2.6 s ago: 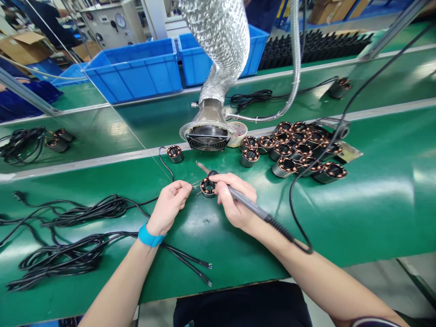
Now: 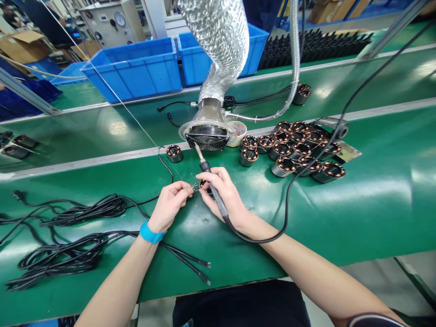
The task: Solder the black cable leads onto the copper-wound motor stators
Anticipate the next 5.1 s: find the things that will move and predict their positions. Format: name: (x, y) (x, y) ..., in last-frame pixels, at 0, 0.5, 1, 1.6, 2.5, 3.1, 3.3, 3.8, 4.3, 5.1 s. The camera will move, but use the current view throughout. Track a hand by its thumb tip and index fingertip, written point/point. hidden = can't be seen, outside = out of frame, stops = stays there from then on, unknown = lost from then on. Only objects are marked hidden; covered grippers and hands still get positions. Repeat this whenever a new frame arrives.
grey-handled soldering iron: (214, 189) (219, 190) (259, 204) (249, 207) (253, 207) (256, 209) (257, 209) (253, 206) (211, 198) (223, 196)
copper-wound motor stator: (206, 187) (207, 185) (209, 187) (209, 187) (209, 187) (209, 187) (209, 187) (209, 187) (202, 192) (193, 174)
bundled black cable: (92, 211) (93, 211) (93, 209) (94, 209) (95, 209) (93, 214) (92, 215) (89, 216) (85, 217) (77, 224)
thin silver solder wire: (124, 104) (125, 104) (126, 105) (126, 105) (127, 106) (94, 68) (87, 57) (83, 64) (75, 43) (51, 40)
left hand: (194, 188)/(193, 193) (196, 190)/(193, 195) (196, 191)/(195, 197) (197, 190)/(195, 197) (197, 190)/(195, 197) (200, 191)/(195, 193) (200, 188)/(197, 195) (196, 182)/(195, 192) (197, 189)/(198, 199) (178, 157)/(180, 167)
right hand: (206, 190)/(197, 177) (207, 190)/(203, 175) (230, 188)/(219, 196) (223, 191)/(212, 202) (229, 190)/(216, 202) (230, 189)/(217, 197) (231, 190)/(218, 197) (229, 187)/(217, 193) (203, 196)/(189, 184) (213, 188)/(206, 173)

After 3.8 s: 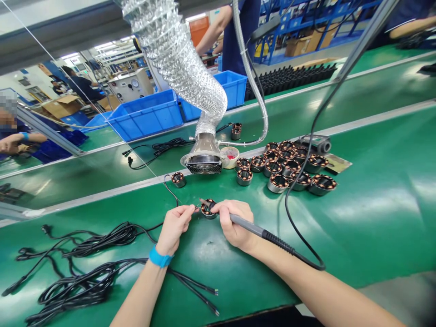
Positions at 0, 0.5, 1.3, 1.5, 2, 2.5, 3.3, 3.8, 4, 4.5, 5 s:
grey-handled soldering iron: (243, 223) (209, 219) (218, 215) (222, 217) (232, 219) (230, 216) (226, 219) (224, 223) (222, 218) (218, 225) (246, 215)
copper-wound motor stator: (208, 209) (201, 213) (191, 197) (183, 189) (185, 188) (174, 164) (111, 175) stops
copper-wound motor stator: (178, 179) (178, 179) (178, 179) (178, 179) (177, 177) (168, 155) (104, 171) stops
bundled black cable: (109, 240) (106, 241) (100, 247) (96, 249) (77, 256) (77, 256) (77, 256) (100, 207) (69, 162) (51, 181) (51, 181)
bundled black cable: (80, 286) (80, 286) (80, 286) (80, 286) (80, 286) (80, 286) (80, 286) (80, 286) (80, 286) (88, 286) (100, 251)
thin silver solder wire: (112, 127) (104, 114) (86, 111) (110, 139) (145, 133) hidden hidden hidden hidden hidden (107, 117)
left hand: (195, 205)/(196, 214) (197, 211)/(199, 221) (180, 184)/(182, 192) (161, 174)/(167, 181) (188, 195)/(184, 186) (182, 171)/(179, 169) (127, 201)/(126, 196) (86, 214)/(92, 206) (73, 161)/(72, 159) (75, 290)/(101, 263) (95, 257)/(97, 251)
right hand: (221, 207)/(212, 213) (203, 218)/(189, 207) (210, 209)/(201, 197) (213, 209)/(205, 198) (219, 210)/(215, 198) (217, 207)/(214, 196) (212, 211)/(208, 199) (214, 213)/(205, 203) (214, 211)/(206, 202) (206, 214)/(199, 206) (233, 209)/(226, 193)

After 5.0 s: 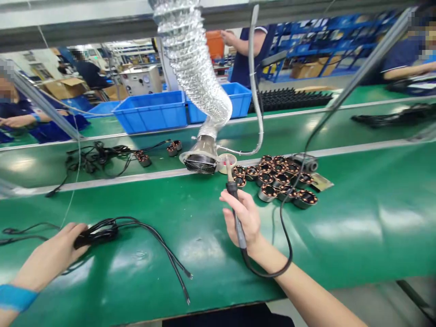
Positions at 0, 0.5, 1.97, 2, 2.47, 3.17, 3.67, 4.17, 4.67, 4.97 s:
grey-handled soldering iron: (236, 213) (240, 186) (215, 213) (216, 212) (214, 217) (220, 212) (220, 211) (219, 208) (215, 205) (212, 201)
copper-wound motor stator: (239, 181) (238, 184) (205, 208) (205, 207) (203, 212) (209, 208) (207, 207) (205, 204) (200, 209) (201, 210)
bundled black cable: (92, 235) (87, 244) (87, 244) (87, 244) (87, 244) (87, 244) (87, 244) (78, 239) (80, 244) (77, 240)
left hand: (86, 240)/(88, 234) (157, 239)/(163, 243) (199, 201)/(197, 209) (201, 201)/(198, 209) (199, 203)/(196, 210) (205, 213)/(201, 223) (197, 204)/(196, 215) (202, 231)/(200, 228) (187, 204)/(190, 203) (195, 205)/(198, 207)
right hand: (226, 208)/(222, 193) (236, 187)/(232, 181) (206, 217)/(203, 211) (206, 217)/(203, 211) (203, 221)/(202, 213) (209, 217)/(208, 210) (208, 214)/(208, 209) (208, 210)/(209, 203) (199, 207)/(199, 200) (198, 200)/(198, 198)

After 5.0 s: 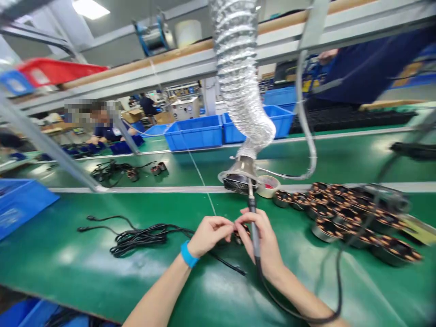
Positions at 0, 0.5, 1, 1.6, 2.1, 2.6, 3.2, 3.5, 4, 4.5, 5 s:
grey-handled soldering iron: (254, 227) (265, 236) (265, 238) (255, 238) (253, 234) (253, 234) (260, 233) (280, 249) (275, 250) (282, 248) (280, 248)
copper-wound motor stator: (240, 234) (234, 232) (241, 233) (234, 228) (232, 229) (231, 229) (240, 231) stops
bundled black cable: (140, 238) (132, 240) (147, 238) (131, 237) (125, 239) (124, 241) (144, 237) stops
thin silver solder wire: (187, 150) (187, 150) (187, 150) (176, 143) (177, 143) (176, 144) (179, 154) (182, 155) stops
left hand: (234, 227)/(236, 231) (242, 293)/(237, 277) (236, 238)/(236, 239) (235, 231)/(232, 230) (238, 248)/(237, 244) (235, 235)/(234, 235) (222, 222)/(219, 225) (226, 225)/(224, 228) stops
right hand: (238, 223)/(239, 221) (243, 226)/(248, 220) (248, 230)/(246, 227) (238, 234)/(242, 228) (234, 237)/(237, 228) (235, 236)/(238, 228) (249, 227)/(246, 214) (258, 233)/(247, 229) (256, 236)/(245, 233) (260, 233)/(249, 230) (260, 233)/(249, 230)

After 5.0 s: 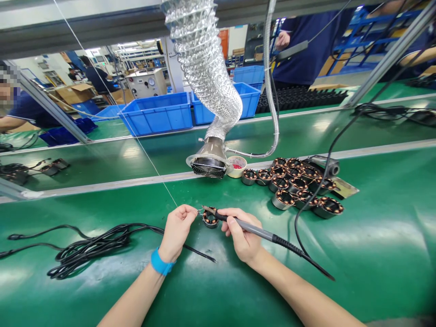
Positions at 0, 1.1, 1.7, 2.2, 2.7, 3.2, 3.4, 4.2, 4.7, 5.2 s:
grey-handled soldering iron: (248, 227) (212, 217) (210, 219) (250, 233) (249, 224) (254, 222) (252, 224) (210, 225) (216, 228) (258, 239)
copper-wound motor stator: (211, 217) (203, 218) (201, 218) (210, 217) (210, 217) (210, 217) (210, 217) (203, 216) (206, 219) (210, 219)
bundled black cable: (92, 251) (82, 250) (79, 252) (94, 248) (96, 247) (95, 248) (97, 247) (81, 251) (86, 252) (94, 249)
thin silver solder wire: (136, 138) (126, 116) (123, 116) (139, 138) (141, 141) (140, 141) (142, 141) (126, 119) (139, 137) (143, 142)
left hand: (199, 210)/(197, 215) (198, 210)/(199, 214) (197, 215)/(198, 220) (201, 213)/(198, 221) (202, 212)/(198, 221) (201, 212)/(197, 221) (202, 212)/(198, 221) (200, 213)/(201, 218) (200, 217)/(198, 224) (203, 222)/(200, 231)
right hand: (229, 216)/(218, 214) (202, 211)/(195, 201) (207, 215)/(197, 205) (229, 224)/(220, 226) (228, 218)/(220, 220) (234, 214)/(223, 217) (231, 215)/(222, 216) (201, 218)/(194, 207) (208, 221)/(199, 210) (233, 228)/(226, 233)

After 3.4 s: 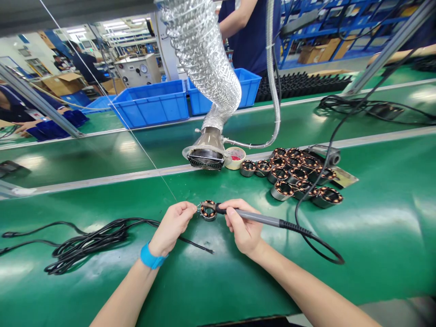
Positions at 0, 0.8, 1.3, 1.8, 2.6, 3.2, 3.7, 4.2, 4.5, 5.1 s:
grey-handled soldering iron: (251, 216) (207, 218) (214, 221) (256, 231) (249, 228) (255, 225) (256, 225) (254, 227) (256, 228) (251, 228)
bundled black cable: (89, 245) (74, 248) (78, 250) (85, 247) (87, 246) (87, 246) (88, 246) (96, 247) (140, 226) (111, 241)
thin silver solder wire: (131, 132) (123, 107) (130, 127) (132, 132) (133, 134) (134, 134) (134, 133) (142, 153) (150, 167) (151, 155)
left hand: (199, 205)/(195, 214) (198, 207)/(198, 211) (197, 210)/(195, 217) (201, 215)/(198, 224) (201, 214)/(198, 223) (202, 213)/(198, 223) (202, 213)/(198, 223) (200, 217)/(194, 221) (206, 217)/(197, 224) (201, 209)/(194, 218)
right hand: (228, 208)/(219, 209) (198, 212)/(190, 201) (205, 214)/(196, 204) (231, 221)/(223, 226) (226, 219)/(218, 224) (231, 215)/(222, 219) (232, 214)/(223, 218) (235, 216)/(224, 220) (239, 218)/(227, 221) (229, 214)/(221, 213)

